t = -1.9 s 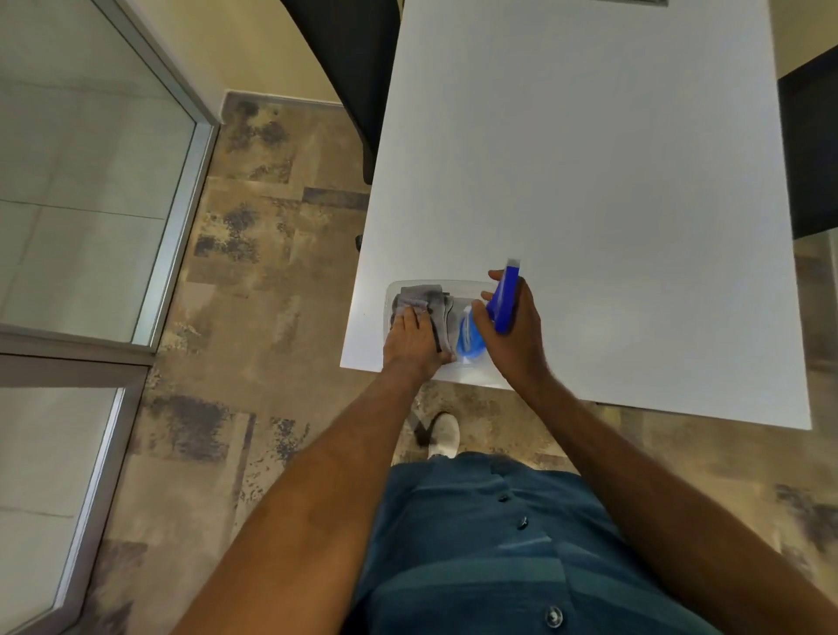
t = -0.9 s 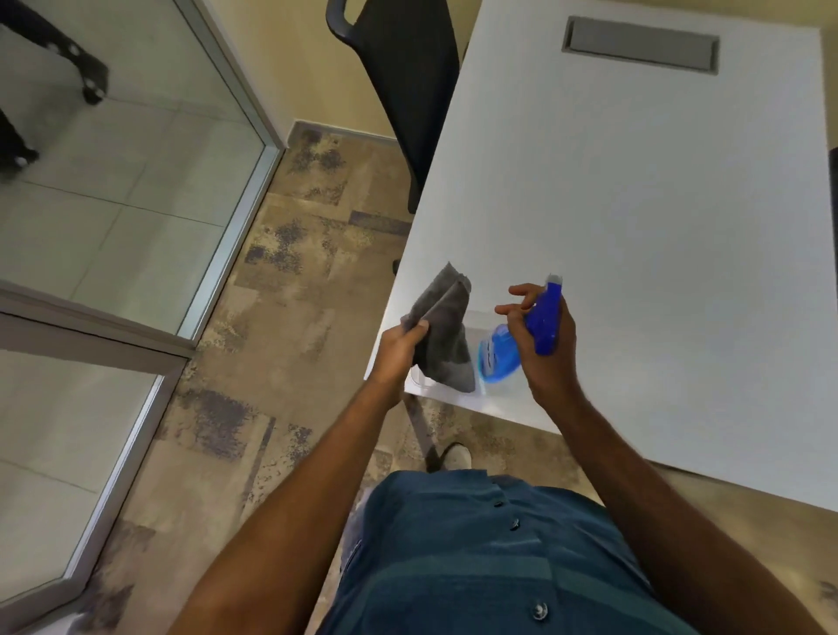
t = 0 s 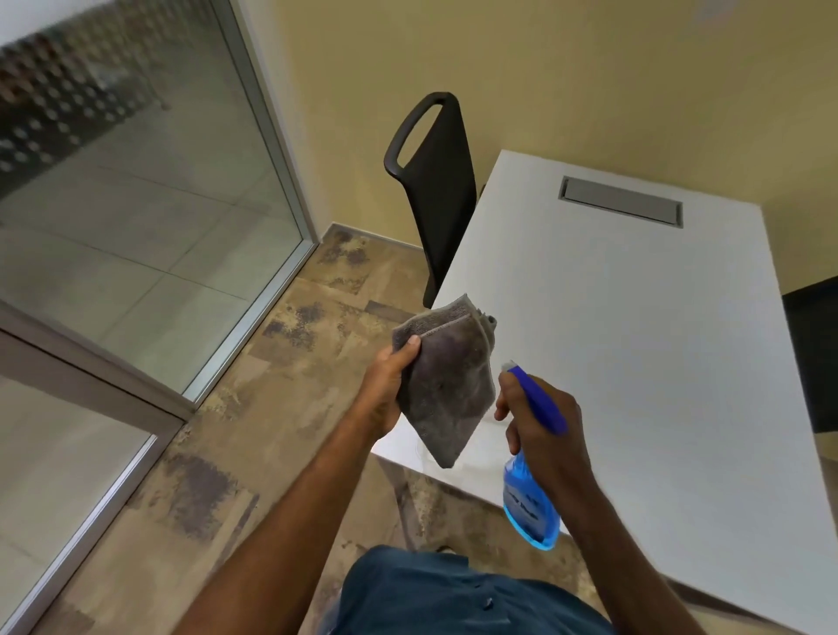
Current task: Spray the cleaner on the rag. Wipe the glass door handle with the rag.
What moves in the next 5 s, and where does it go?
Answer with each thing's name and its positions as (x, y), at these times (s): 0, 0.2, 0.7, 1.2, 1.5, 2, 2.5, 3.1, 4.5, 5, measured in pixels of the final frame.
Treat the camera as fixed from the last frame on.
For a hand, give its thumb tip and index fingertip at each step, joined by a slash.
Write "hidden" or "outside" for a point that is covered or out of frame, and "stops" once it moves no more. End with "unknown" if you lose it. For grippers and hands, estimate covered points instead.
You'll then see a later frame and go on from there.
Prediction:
gray rag: (448, 376) (440, 369) (433, 370) (436, 371) (436, 366) (432, 368) (423, 376) (416, 378) (347, 391) (93, 412)
blue spray bottle: (533, 474) (530, 478) (515, 486) (528, 485) (528, 490) (540, 442) (513, 398) (504, 423) (520, 429) (520, 429)
left hand: (418, 338)/(432, 338) (415, 337)/(428, 336) (408, 336)/(421, 333) (408, 334)/(420, 332) (409, 331)/(418, 328) (408, 335)/(419, 334) (398, 345)/(409, 344) (392, 347)/(402, 347) (320, 361)/(332, 361) (44, 359)/(78, 358)
right hand: (511, 379)/(504, 413) (502, 382)/(499, 418) (480, 398)/(481, 431) (502, 388)/(502, 425) (493, 409)/(498, 438) (545, 371)/(544, 394) (509, 355)/(520, 364) (498, 382)/(509, 388) (418, 465)/(442, 438) (86, 384)/(115, 369)

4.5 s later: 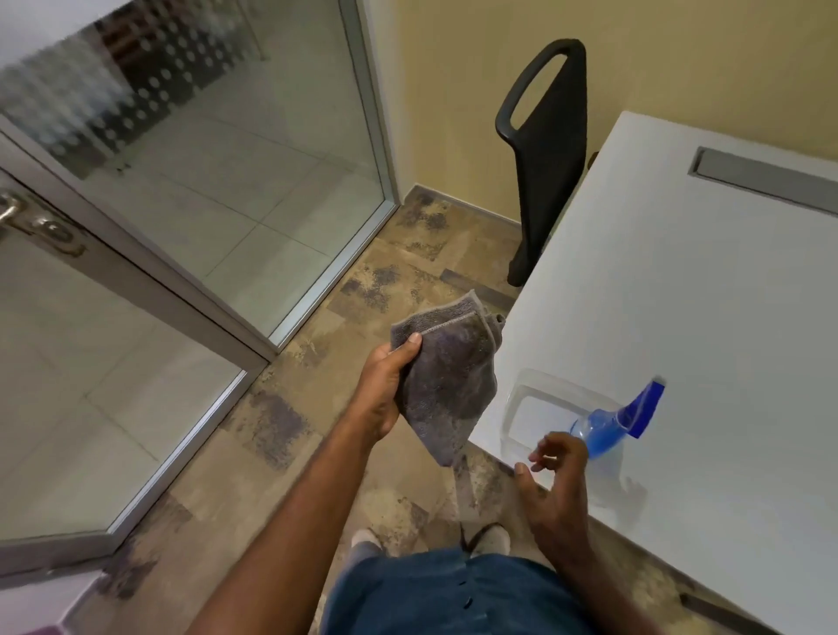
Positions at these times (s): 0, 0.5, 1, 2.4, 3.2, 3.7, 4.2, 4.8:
gray rag: (446, 373) (224, 363) (71, 357) (15, 187) outside outside outside outside
left hand: (421, 338)/(433, 340) (181, 308)/(206, 309) (27, 311)/(55, 313) outside outside outside outside outside
right hand: (513, 461)/(541, 437) (217, 338)/(238, 325) (54, 323)/(64, 312) outside/(2, 164) outside (2, 180)/outside outside outside

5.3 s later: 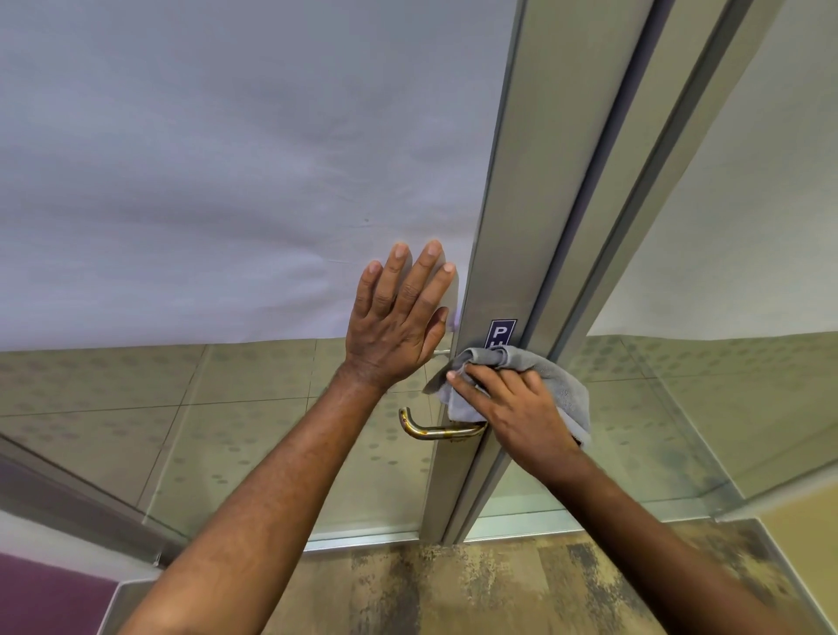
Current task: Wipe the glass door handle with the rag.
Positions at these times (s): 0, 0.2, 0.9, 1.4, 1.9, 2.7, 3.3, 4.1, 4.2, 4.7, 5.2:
gray rag: (511, 382) (527, 384) (513, 399) (494, 426) (485, 453) (472, 444) (445, 438) (421, 442) (421, 440) (446, 444) (443, 440)
right hand: (500, 413)/(463, 368) (526, 408)/(494, 365) (497, 421)/(467, 386) (486, 429)/(474, 393) (481, 425)/(468, 421) (443, 501)/(456, 433) (434, 460)/(428, 421) (379, 472)/(400, 414) (384, 466)/(397, 416) (437, 458)/(409, 422) (411, 464)/(399, 421)

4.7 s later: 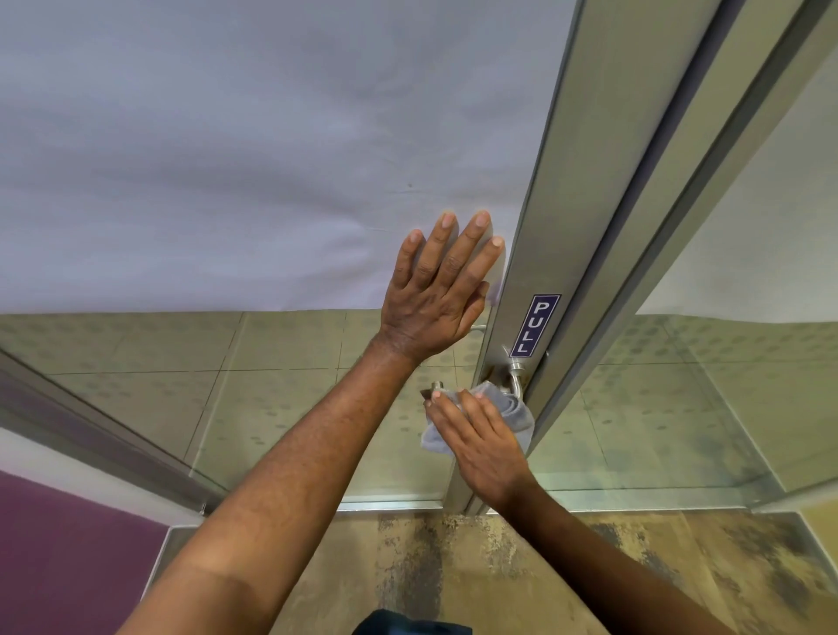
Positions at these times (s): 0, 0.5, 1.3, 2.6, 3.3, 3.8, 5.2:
gray rag: (479, 419) (476, 416) (495, 416) (464, 436) (503, 428) (465, 449) (493, 423)
right hand: (470, 432)/(442, 396) (443, 437)/(432, 394) (472, 433)/(478, 401) (424, 414)/(443, 378) (487, 435)/(492, 390) (503, 404)/(511, 384) (449, 447)/(455, 387)

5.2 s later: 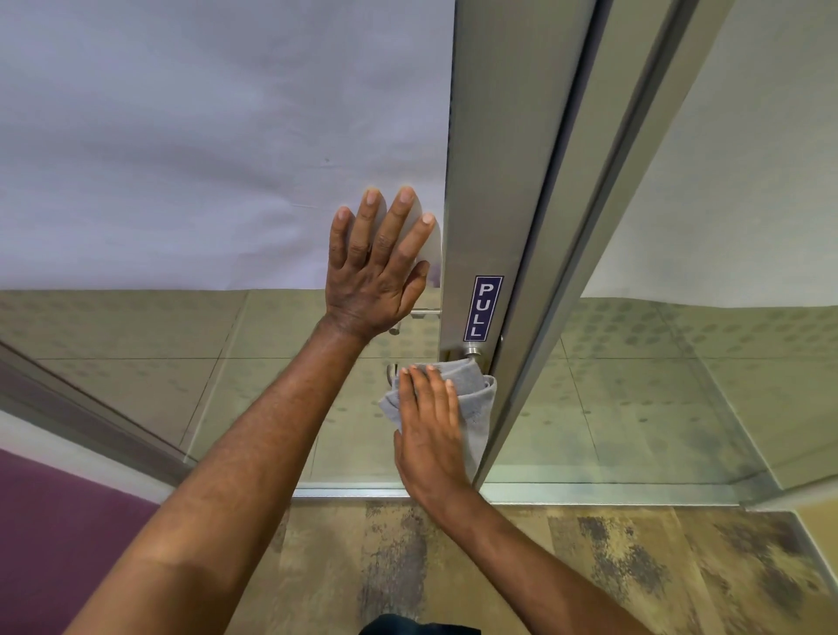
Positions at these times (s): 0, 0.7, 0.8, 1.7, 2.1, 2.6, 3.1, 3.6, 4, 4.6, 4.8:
gray rag: (445, 406) (468, 402) (459, 405) (442, 422) (425, 399) (458, 448) (495, 386) (474, 409) (465, 410) (461, 423) (443, 452)
right hand: (401, 429)/(407, 369) (437, 428)/(447, 373) (419, 428)/(435, 372) (445, 413)/(452, 371) (391, 413)/(385, 373) (504, 419)/(506, 414) (473, 404)/(492, 368) (461, 414)/(478, 394) (471, 412)/(490, 372) (462, 426)/(475, 405) (466, 437)/(472, 414)

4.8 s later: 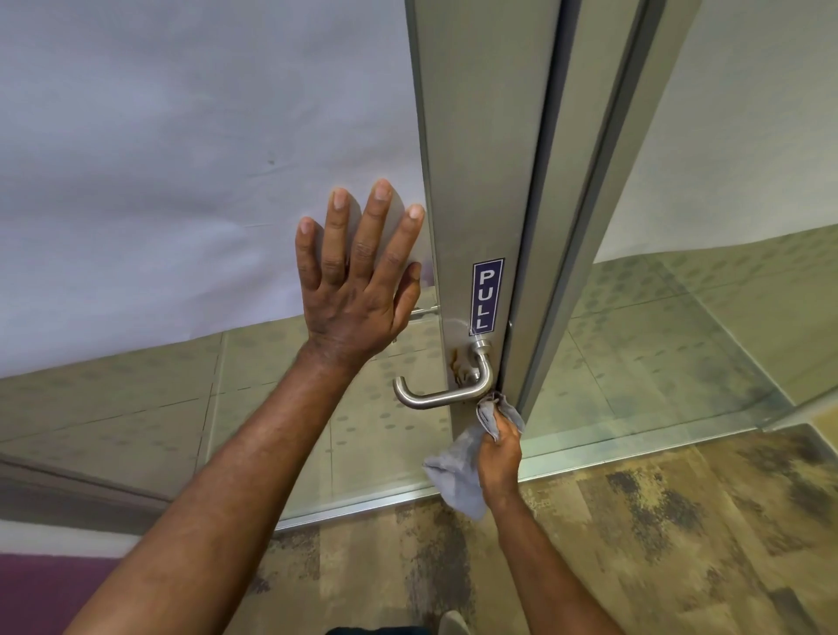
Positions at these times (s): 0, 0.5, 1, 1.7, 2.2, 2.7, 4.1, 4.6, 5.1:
gray rag: (469, 454) (474, 414) (474, 419) (476, 425) (472, 429) (433, 441) (433, 422) (442, 446) (411, 440)
right hand: (489, 433)/(490, 407) (493, 408)/(503, 365) (489, 421)/(495, 386) (490, 402)/(495, 372) (486, 427)/(494, 396) (457, 428)/(465, 400) (439, 429)/(453, 396) (463, 431)/(472, 406) (438, 419)/(443, 393)

